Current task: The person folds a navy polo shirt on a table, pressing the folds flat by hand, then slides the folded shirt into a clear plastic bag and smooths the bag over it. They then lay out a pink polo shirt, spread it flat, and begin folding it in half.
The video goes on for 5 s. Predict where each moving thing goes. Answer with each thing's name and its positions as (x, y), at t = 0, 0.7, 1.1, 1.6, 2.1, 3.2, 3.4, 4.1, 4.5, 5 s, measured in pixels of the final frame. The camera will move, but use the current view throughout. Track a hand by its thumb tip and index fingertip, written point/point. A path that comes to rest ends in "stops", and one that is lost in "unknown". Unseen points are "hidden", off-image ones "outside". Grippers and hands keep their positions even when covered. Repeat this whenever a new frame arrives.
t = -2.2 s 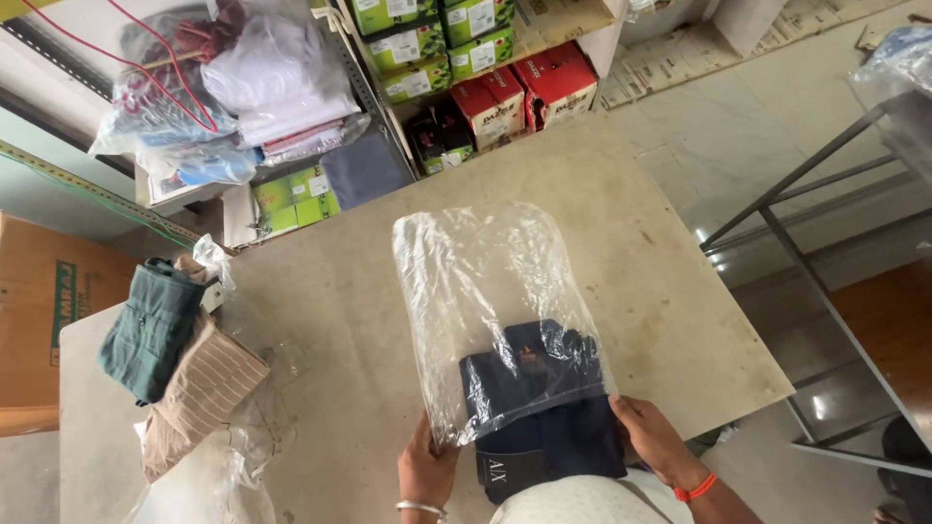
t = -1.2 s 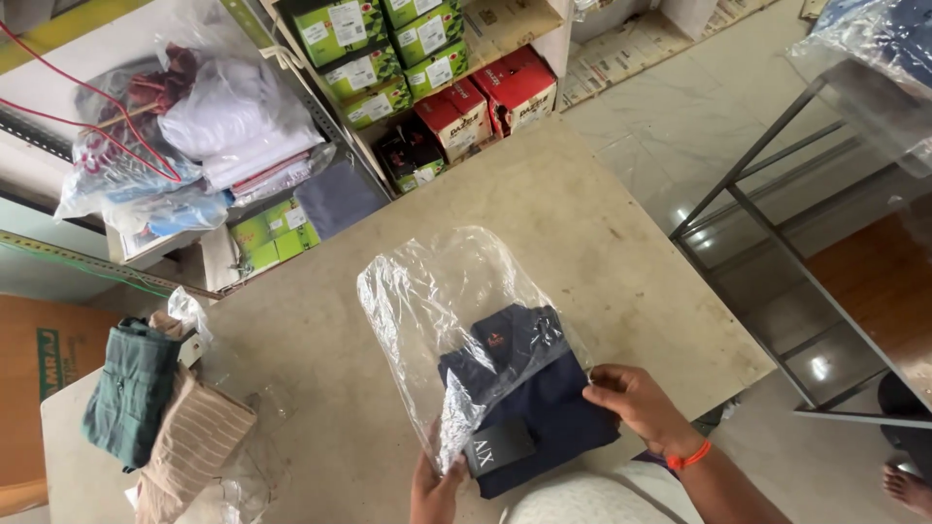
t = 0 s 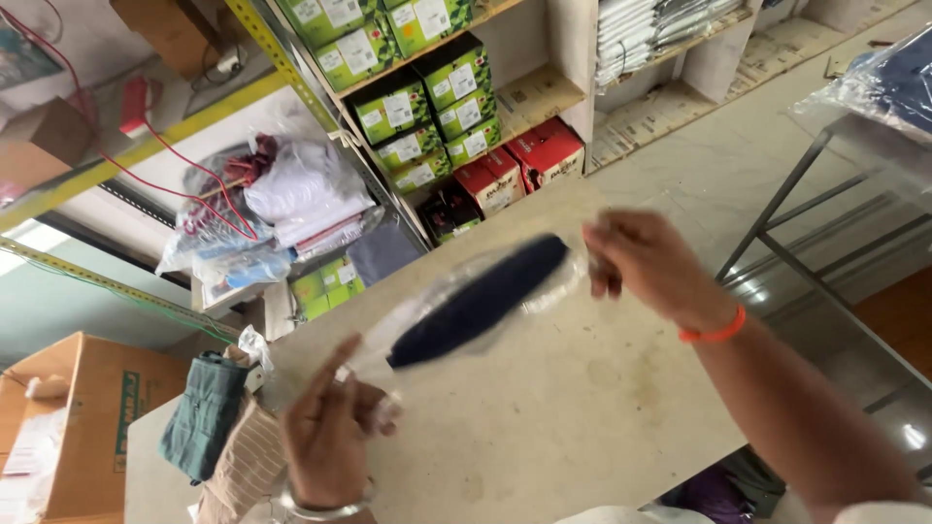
navy polo shirt: (478, 301) (550, 382) (571, 383) (560, 383) (561, 385) (557, 382) (558, 382) (563, 392) (563, 401) (536, 397)
clear plastic bag: (473, 309) (586, 373) (613, 368) (603, 368) (602, 369) (602, 366) (602, 367) (580, 379) (580, 391) (569, 401)
left hand: (354, 380)/(360, 339) (497, 485)/(474, 429) (542, 382)/(512, 344) (541, 383)/(511, 351) (538, 382)/(510, 349) (539, 383)/(510, 351) (538, 383)/(510, 352) (515, 440)/(470, 414) (513, 446)/(489, 415) (457, 437)/(450, 402)
right hand: (592, 228)/(605, 263) (654, 228)/(648, 203) (565, 342)/(568, 300) (548, 356)/(549, 323) (547, 356)/(547, 324) (567, 383)/(566, 346) (568, 385)/(567, 347) (632, 376)/(677, 332) (620, 364)/(638, 355) (634, 420)/(643, 379)

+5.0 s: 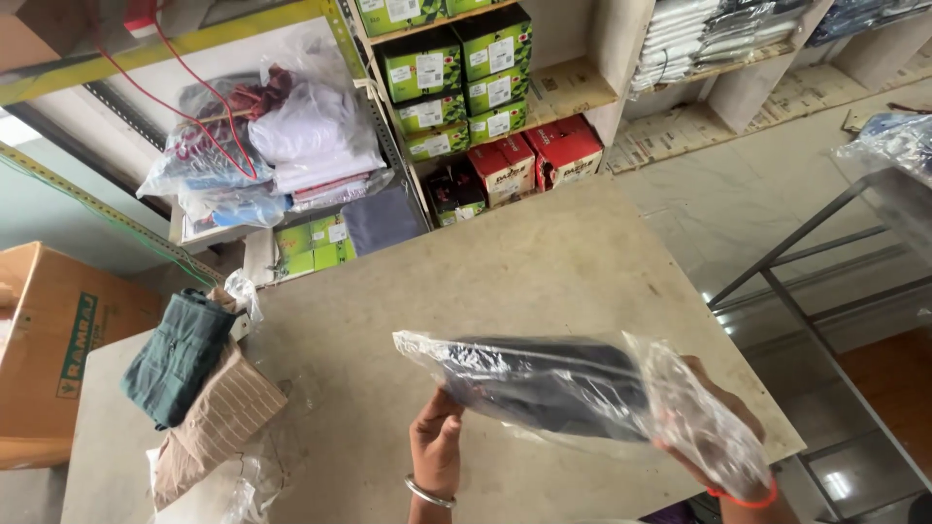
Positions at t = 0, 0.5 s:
navy polo shirt: (550, 387) (556, 409)
clear plastic bag: (585, 396) (600, 413)
left hand: (457, 417)/(451, 380) (439, 395)/(443, 383)
right hand: (659, 426)/(677, 386) (734, 457)/(746, 420)

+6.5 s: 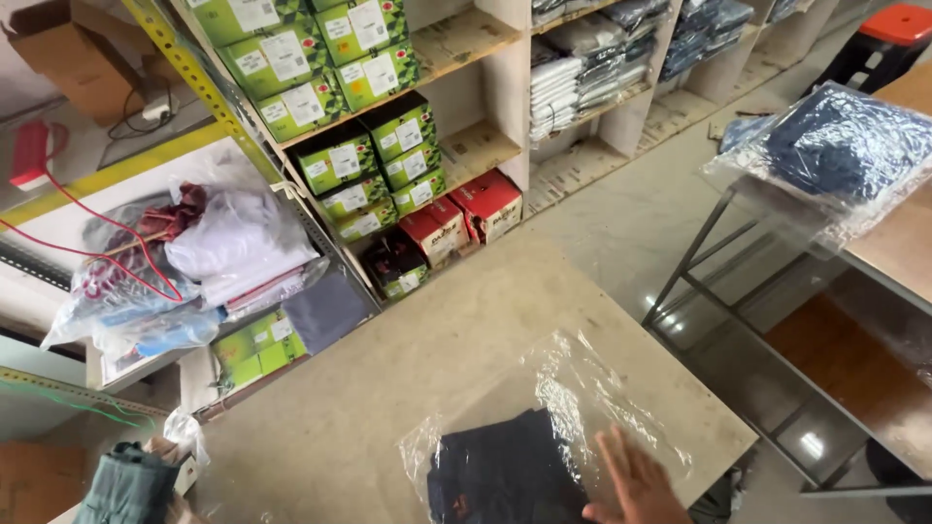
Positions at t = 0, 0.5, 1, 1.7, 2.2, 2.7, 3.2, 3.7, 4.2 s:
right hand: (588, 505)/(606, 436) (617, 436)/(640, 382) (628, 438)/(631, 408) (626, 455)/(654, 392) (576, 505)/(581, 441) outside/(537, 500) outside/(526, 519) outside/(553, 485) (622, 494)/(663, 411)

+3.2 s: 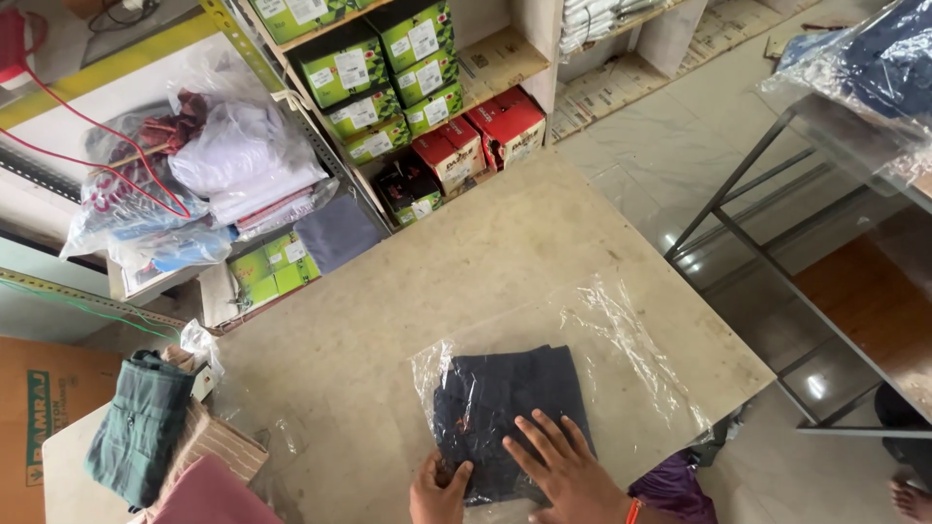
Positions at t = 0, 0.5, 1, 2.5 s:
navy polo shirt: (510, 422) (515, 421) (517, 416) (743, 385)
clear plastic bag: (549, 400) (553, 397) (556, 396) (739, 374)
left hand: (467, 464)/(452, 450) (473, 468)/(447, 432) (483, 459)/(455, 423) (477, 456)/(478, 448)
right hand: (524, 523)/(510, 443) (535, 503)/(539, 415) (602, 431)/(656, 355) (736, 471)/(749, 443)

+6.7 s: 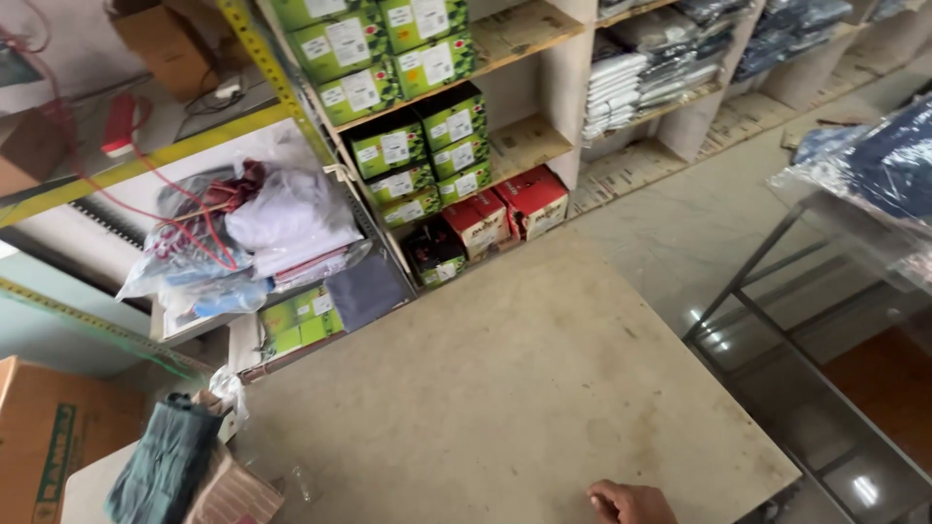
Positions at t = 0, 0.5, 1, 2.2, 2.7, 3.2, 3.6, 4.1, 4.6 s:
pink polo shirt: hidden hidden hidden (507, 409) (502, 408) (508, 408) (500, 415) (574, 423) (546, 462)

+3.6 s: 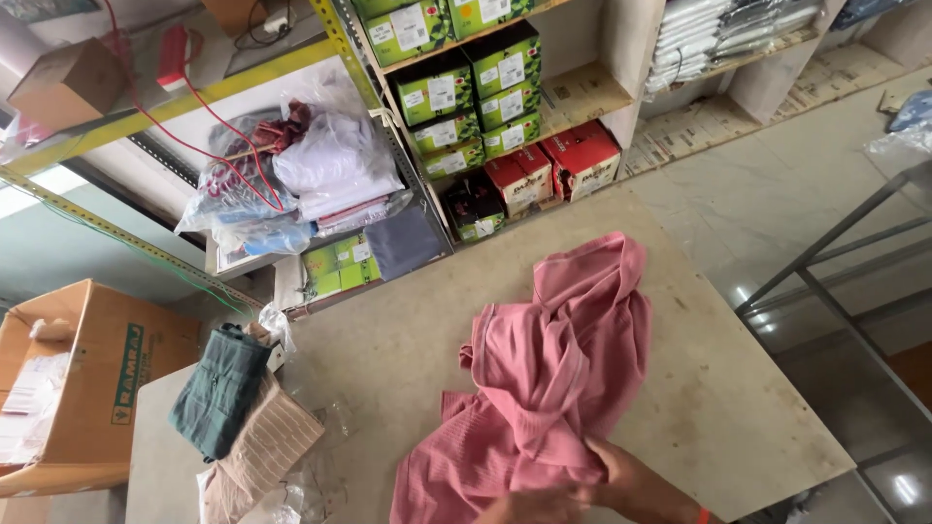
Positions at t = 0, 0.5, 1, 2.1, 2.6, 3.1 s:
pink polo shirt: (536, 386) (609, 401) (578, 436) (510, 375) (535, 426) (575, 452)
left hand: (546, 509)/(551, 472) (442, 478)/(429, 479) unknown
right hand: (576, 481)/(558, 434) (773, 417)/(763, 404) (686, 481)/(695, 397) (622, 413)/(642, 356) (750, 490)/(749, 481) (662, 392)/(665, 348)

